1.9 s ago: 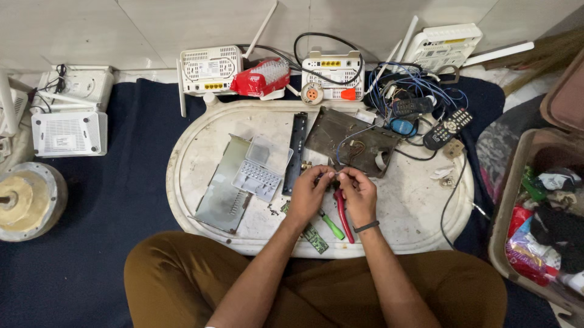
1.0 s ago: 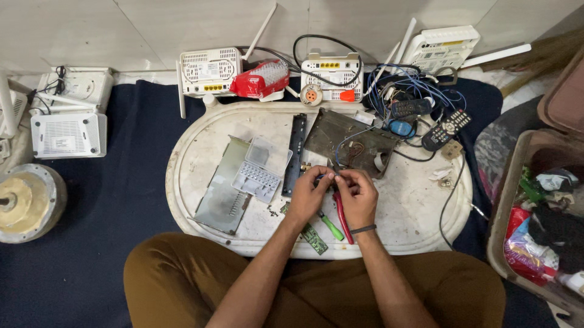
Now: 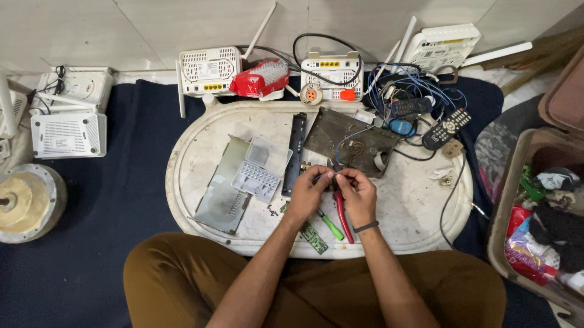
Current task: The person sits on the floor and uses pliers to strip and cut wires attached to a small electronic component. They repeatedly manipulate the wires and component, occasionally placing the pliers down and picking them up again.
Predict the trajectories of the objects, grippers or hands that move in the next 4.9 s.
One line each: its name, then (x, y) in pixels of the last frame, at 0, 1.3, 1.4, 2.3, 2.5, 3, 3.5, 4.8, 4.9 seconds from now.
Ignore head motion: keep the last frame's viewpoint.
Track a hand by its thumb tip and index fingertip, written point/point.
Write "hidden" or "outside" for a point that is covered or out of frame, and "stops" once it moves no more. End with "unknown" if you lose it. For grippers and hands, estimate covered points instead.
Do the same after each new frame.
short thin wire piece: (334, 174) (332, 175) (332, 174) (321, 175) (318, 175) (329, 164) (327, 173) (336, 176) (336, 177)
left hand: (331, 174)/(333, 175) (329, 174)/(324, 158) (332, 176)/(327, 158) (281, 149)/(285, 154) (302, 159)/(306, 159) (319, 162)/(324, 159) (322, 165)/(328, 161) (333, 181)/(333, 176) (333, 180)/(332, 174)
right hand: (339, 177)/(339, 174) (333, 181)/(336, 179) (336, 178)/(335, 181) (318, 200)/(323, 207) (319, 192)/(320, 191) (341, 174)/(346, 169) (329, 181)/(333, 178) (341, 177)/(341, 171) (339, 178)/(340, 169)

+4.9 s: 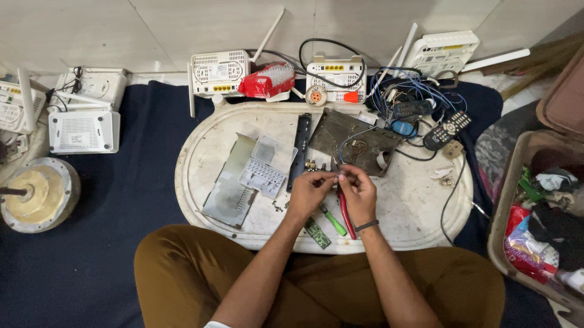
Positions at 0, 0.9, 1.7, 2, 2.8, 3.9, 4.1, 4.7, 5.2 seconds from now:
short thin wire piece: (339, 176) (343, 176) (342, 172) (342, 174) (352, 178) (346, 179) (345, 179) (336, 178) (330, 184)
small black blade: (317, 197) (317, 197) (317, 197) (317, 197) (317, 197) (317, 191) (317, 190) (313, 176) (319, 174)
left hand: (336, 179)/(335, 173) (338, 180)/(340, 176) (337, 177)/(342, 178) (338, 179)/(343, 179) (316, 182)/(315, 172) (317, 197)/(322, 191) (321, 198)/(323, 185) (316, 177)/(315, 170) (317, 175)/(316, 171)
right hand: (342, 178)/(342, 168) (352, 174)/(349, 172) (346, 174)/(347, 171) (345, 175)/(347, 171) (361, 172)/(361, 169) (350, 173)/(347, 171) (348, 174)/(346, 172) (342, 179)/(334, 171) (325, 189)/(327, 183)

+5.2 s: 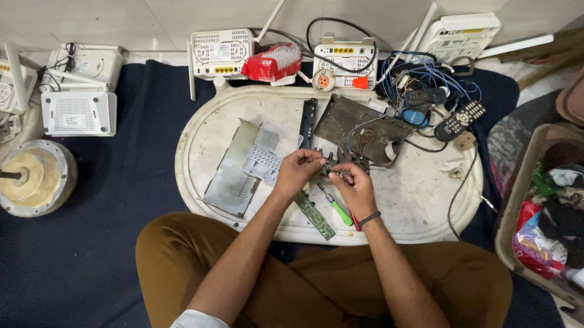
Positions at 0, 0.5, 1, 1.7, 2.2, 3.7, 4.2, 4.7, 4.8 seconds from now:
left hand: (322, 162)/(321, 159) (330, 173)/(330, 162) (330, 173)/(335, 161) (326, 169)/(330, 155) (328, 172)/(332, 158) (319, 160)/(325, 151) (321, 161)/(327, 156) stops
right hand: (330, 177)/(332, 171) (340, 171)/(341, 169) (344, 168)/(342, 169) (336, 175)/(339, 170) (335, 177)/(339, 174) (351, 165)/(340, 159) (340, 169)/(338, 166) stops

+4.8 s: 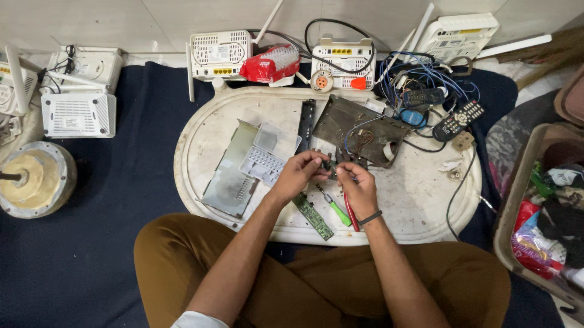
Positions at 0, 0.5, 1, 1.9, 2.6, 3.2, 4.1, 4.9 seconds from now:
small black blade: (326, 165) (327, 166) (327, 166) (328, 165) (326, 168) (323, 168) (319, 181) (321, 195)
left hand: (319, 160)/(327, 160) (321, 160)/(329, 162) (321, 160)/(329, 162) (321, 160)/(328, 161) (331, 171)/(332, 165) (327, 168)/(327, 167) (325, 189)/(327, 177) (333, 186)/(333, 168)
right hand: (339, 171)/(336, 167) (338, 171)/(335, 170) (338, 171)/(335, 170) (341, 170)/(337, 169) (342, 169)/(338, 168) (339, 170)/(335, 170) (351, 167)/(350, 161) (346, 168)/(346, 163)

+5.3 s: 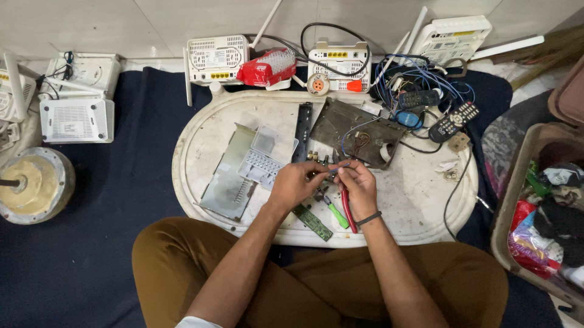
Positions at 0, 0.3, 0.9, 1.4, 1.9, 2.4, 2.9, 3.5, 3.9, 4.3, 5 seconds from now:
left hand: (326, 175)/(324, 170) (326, 175)/(322, 172) (324, 178)/(324, 173) (315, 169)/(314, 166) (323, 175)/(323, 167) (327, 177)/(327, 173) (327, 181)/(328, 176) (327, 181)/(326, 177) (320, 169)/(319, 165) (314, 167)/(313, 164) (296, 158)/(296, 156)
right hand: (341, 170)/(339, 166) (346, 168)/(345, 162) (343, 168)/(342, 164) (347, 166)/(346, 163) (348, 167)/(348, 163) (345, 167)/(344, 162) (341, 170)/(339, 166) (338, 172)/(336, 168) (338, 171)/(337, 166) (334, 174)/(334, 171) (351, 172)/(351, 168)

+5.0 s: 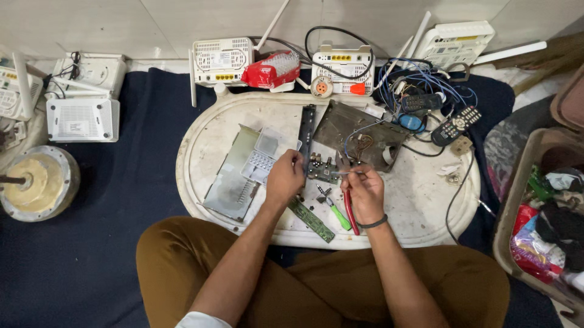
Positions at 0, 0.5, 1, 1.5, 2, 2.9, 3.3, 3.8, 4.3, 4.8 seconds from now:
short thin wire piece: (346, 172) (347, 167) (348, 168) (337, 173) (337, 177) (328, 173) (336, 175) hidden hidden hidden
long blue wire: (355, 133) (355, 133) (355, 133) (355, 133) (355, 133) (355, 133) (355, 133) (355, 133) (364, 134) (373, 149)
left hand: (298, 161)/(299, 159) (302, 158)/(299, 157) (304, 152)/(271, 126) (332, 178)/(334, 173) (332, 182)/(337, 176) (315, 161)/(320, 159) (313, 167)/(320, 156) (324, 156)/(315, 136) (355, 152)/(351, 147) (311, 197)/(318, 186)
right hand: (353, 175)/(353, 171) (358, 170)/(358, 167) (351, 172)/(352, 168) (339, 178)/(338, 171) (335, 180)/(335, 173) (342, 172)/(335, 173) (343, 176)/(351, 181) (345, 174)/(351, 181) (348, 179)/(352, 179) (337, 205)/(357, 202)

